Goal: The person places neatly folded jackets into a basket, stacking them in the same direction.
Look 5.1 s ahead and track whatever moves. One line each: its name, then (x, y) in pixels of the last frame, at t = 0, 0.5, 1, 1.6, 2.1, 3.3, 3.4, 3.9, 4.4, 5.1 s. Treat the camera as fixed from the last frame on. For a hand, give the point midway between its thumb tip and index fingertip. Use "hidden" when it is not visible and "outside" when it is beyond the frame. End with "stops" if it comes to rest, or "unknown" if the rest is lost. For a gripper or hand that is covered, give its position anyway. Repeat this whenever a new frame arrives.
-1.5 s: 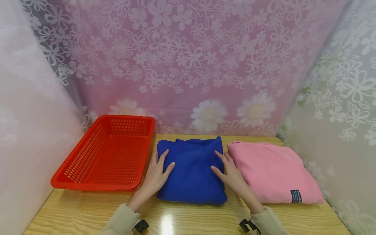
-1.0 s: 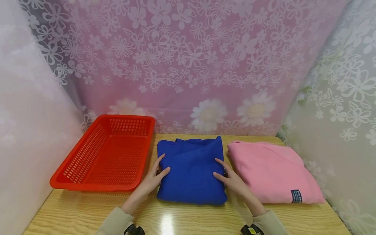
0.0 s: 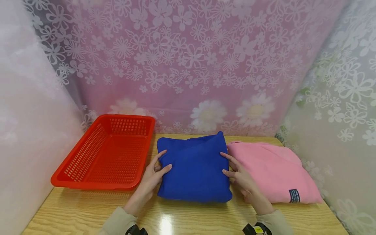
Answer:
folded blue jacket: (193, 168) (196, 161) (193, 153) (150, 137) (108, 142) (110, 152) stops
left hand: (173, 157) (173, 149) (168, 140) (122, 124) (82, 126) (102, 151) (103, 151) (136, 143) (188, 150) (239, 158)
right hand: (225, 161) (231, 155) (227, 147) (187, 131) (146, 141) (138, 162) (138, 162) (162, 150) (201, 148) (281, 155)

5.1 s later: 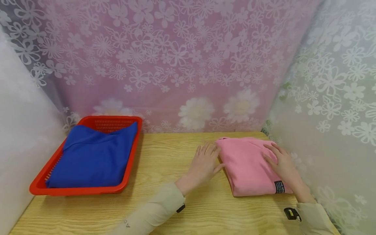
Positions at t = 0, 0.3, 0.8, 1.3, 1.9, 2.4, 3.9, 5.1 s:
folded pink jacket: (256, 166) (256, 166) (255, 166) (251, 166) (242, 166) (234, 166) (209, 168) (189, 169)
left hand: (226, 155) (245, 166) (251, 171) (246, 171) (235, 171) (227, 170) unknown
right hand: (267, 150) (278, 157) (274, 163) (269, 164) (260, 164) (253, 165) (228, 165) (208, 167)

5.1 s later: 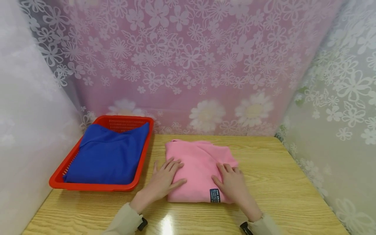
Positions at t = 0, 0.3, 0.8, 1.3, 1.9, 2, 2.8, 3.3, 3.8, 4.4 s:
folded pink jacket: (200, 171) (197, 171) (198, 171) (199, 171) (200, 171) (202, 170) (205, 150) (154, 132) (102, 141) (100, 145)
left hand: (189, 171) (186, 171) (177, 165) (172, 162) (172, 162) (173, 161) (171, 139) (116, 123) (70, 130) (75, 128)
right hand: (218, 170) (216, 170) (228, 166) (232, 167) (234, 168) (236, 166) (244, 146) (199, 127) (148, 137) (141, 143)

